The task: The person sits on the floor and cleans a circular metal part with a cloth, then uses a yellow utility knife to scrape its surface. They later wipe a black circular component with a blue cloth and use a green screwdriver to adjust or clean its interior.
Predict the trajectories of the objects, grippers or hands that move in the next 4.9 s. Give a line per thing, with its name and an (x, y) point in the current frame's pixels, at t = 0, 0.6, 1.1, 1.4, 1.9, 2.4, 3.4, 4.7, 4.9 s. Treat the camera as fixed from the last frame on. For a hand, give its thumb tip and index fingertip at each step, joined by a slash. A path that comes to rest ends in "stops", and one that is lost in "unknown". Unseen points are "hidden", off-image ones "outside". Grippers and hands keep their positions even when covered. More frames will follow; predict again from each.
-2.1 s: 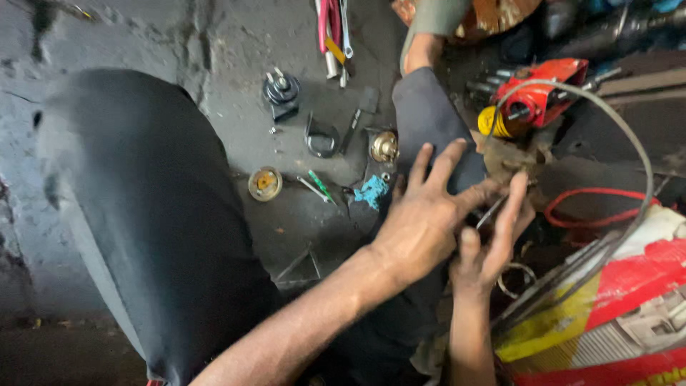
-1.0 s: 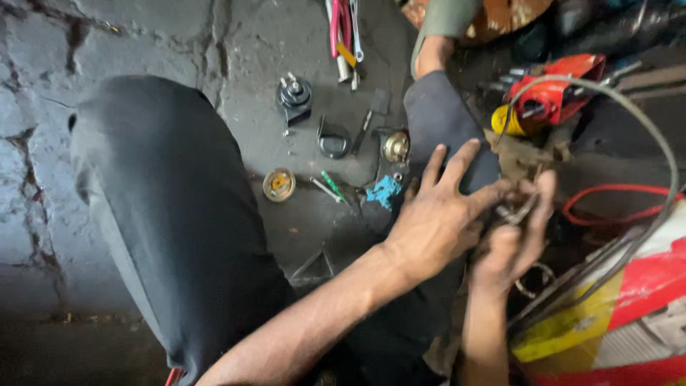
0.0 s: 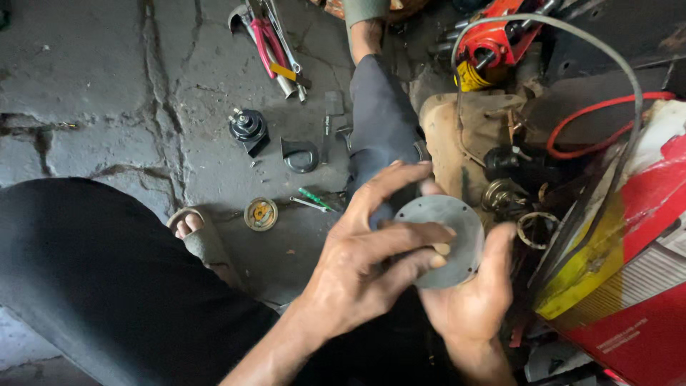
round metal disc with center stud: (437, 241) (387, 201) (396, 202) (397, 199) (343, 179) (317, 171) (407, 192) stops
small gray strip of emery cloth: hidden (420, 155) (450, 206) (429, 220) (469, 216) (549, 149) hidden hidden hidden
left hand: (437, 269)/(444, 238) (392, 216)/(390, 195) (399, 217)/(398, 195) (402, 222)/(400, 198) (346, 194)/(339, 179) (324, 187)/(311, 168) (405, 220)/(415, 190) stops
right hand: (516, 229)/(439, 193) (412, 172)/(432, 149) (451, 215)/(446, 196) (439, 223)/(432, 208) (464, 227)/(471, 204) (551, 125)/(530, 120) (427, 211)/(432, 215) stops

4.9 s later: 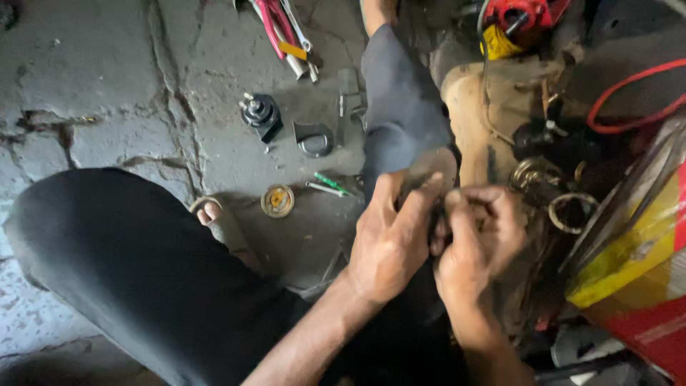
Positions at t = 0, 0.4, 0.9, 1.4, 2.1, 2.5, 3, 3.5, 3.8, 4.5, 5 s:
left hand: (426, 212)/(438, 175) (431, 215)/(440, 176) (427, 210)/(440, 171) (422, 207)/(435, 169) (427, 205)/(440, 172) (426, 204)/(440, 168) (424, 200)/(440, 166) (423, 201)/(442, 168) (421, 200)/(437, 169) (424, 198)/(427, 155) (410, 194)/(411, 131)
right hand: (454, 193)/(460, 201) (452, 195)/(457, 201) (452, 193)/(457, 199) (451, 187)/(458, 195) (451, 189)/(457, 195) (451, 183)/(459, 191) (453, 186)/(459, 193) (452, 189)/(459, 195) (471, 193)/(471, 195) (457, 189)/(454, 185) (443, 187)/(447, 184)

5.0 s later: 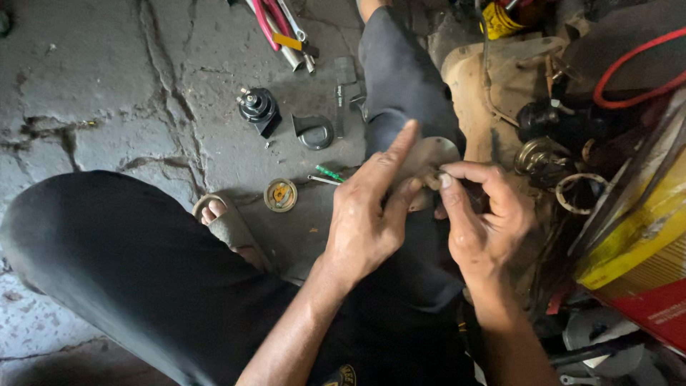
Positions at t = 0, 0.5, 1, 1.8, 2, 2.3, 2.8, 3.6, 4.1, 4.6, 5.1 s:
round metal disc with center stud: (429, 169) (427, 185) (426, 188) (425, 186) (424, 188) (419, 189) (403, 186) (116, 239) (152, 248) (180, 225) (325, 171)
small gray strip of emery cloth: (441, 175) hidden hidden hidden hidden hidden (486, 175) (273, 143) (229, 152) stops
yellow-handled blade: (288, 42) (288, 42) (288, 42) (288, 42) (288, 42) (288, 42) (288, 42) (288, 42) (289, 39) (299, 35) outside
left hand: (412, 181)/(409, 116) (413, 184)/(429, 122) (425, 184)/(428, 117) (426, 185)/(430, 117) (434, 201)/(429, 112) (411, 170)/(425, 108) (381, 165)/(367, 111) (141, 295)/(122, 233) (152, 271)/(145, 239) (189, 238)/(115, 226) (334, 187)/(345, 166)
right hand: (445, 172)/(448, 169) (441, 187)/(446, 182) (440, 193)/(440, 185) (448, 186)/(434, 176) (446, 188)/(430, 176) (444, 187)/(431, 176) (492, 168)/(485, 163) (286, 146)/(282, 142) (298, 45)/(298, 31) (306, 39)/(299, 26) outside

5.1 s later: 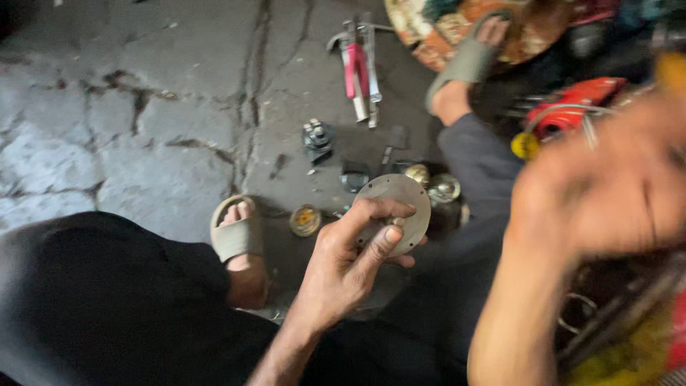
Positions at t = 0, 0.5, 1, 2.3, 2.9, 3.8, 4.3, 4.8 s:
round metal disc with center stud: (391, 214) (451, 234) (466, 246) (464, 245) (467, 243) (447, 245) (456, 246) (462, 243)
yellow-handled blade: (670, 71) (578, 284) (549, 254) (533, 281) (528, 272) (473, 276) (476, 266) (474, 284)
left hand: (397, 230)/(408, 216) (455, 241)/(459, 208) (452, 270)/(475, 205) (453, 261)/(474, 207) (454, 258)/(481, 204) (447, 257)/(451, 199) (445, 259)/(458, 207) (450, 255)/(467, 200)
right hand: (655, 146)/(645, 131) (512, 277)/(512, 265) (488, 256)/(496, 245) (481, 252)/(483, 254) (478, 247)/(479, 247) (446, 298)/(463, 271) (453, 293)/(469, 270) (454, 295)/(468, 269)

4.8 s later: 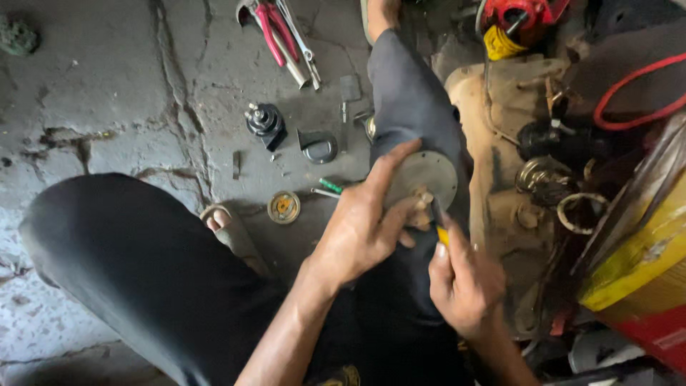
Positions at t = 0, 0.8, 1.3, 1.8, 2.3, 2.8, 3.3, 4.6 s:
round metal disc with center stud: (421, 188) (424, 187) (420, 176) (408, 185) (400, 191) (403, 185) (408, 195) (417, 196)
yellow-handled blade: (442, 228) (446, 228) (443, 229) (470, 233) (498, 230) (517, 208) (509, 195) (493, 216)
left hand: (414, 204)/(414, 139) (417, 204)/(421, 144) (408, 196)/(408, 135) (416, 213)/(400, 146) (420, 214)/(394, 141) (418, 208)/(426, 169) (419, 221)/(391, 146) (427, 220)/(412, 182)
right hand: (440, 239)/(446, 209) (447, 237)/(454, 213) (446, 238)/(448, 216) (465, 250)/(468, 229) (497, 240)/(484, 228) (477, 226)/(493, 214) (458, 203)/(483, 191) (442, 202)/(476, 204)

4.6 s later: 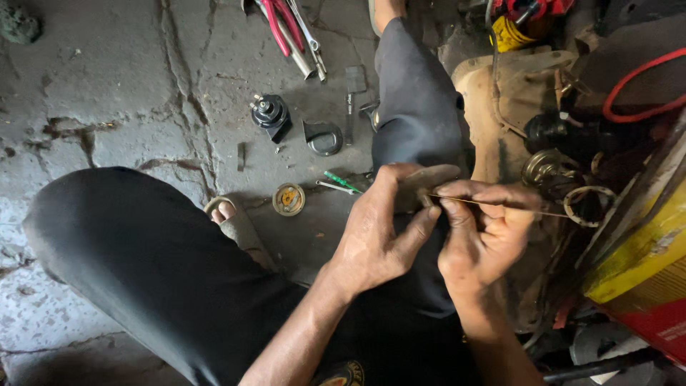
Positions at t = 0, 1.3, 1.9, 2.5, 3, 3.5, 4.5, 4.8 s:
round metal disc with center stud: (427, 187) (456, 280) (411, 224) (410, 225) (388, 195) (392, 194) stops
yellow-handled blade: (502, 207) (521, 183) (524, 178) (522, 178) (521, 182) (513, 199) (463, 208) (463, 208)
left hand: (436, 211)/(421, 172) (470, 320)/(424, 254) (440, 264)/(389, 184) (383, 213)/(423, 191) (354, 186)/(397, 165) (366, 184)/(406, 178) (389, 192)/(408, 199) (387, 193)/(407, 196)
right hand: (450, 194)/(484, 195) (477, 187)/(506, 174) (478, 182)/(507, 170) (477, 182)/(503, 172) (474, 186)/(499, 178) (462, 199)/(484, 194) (418, 197)/(440, 193) (420, 197)/(440, 195)

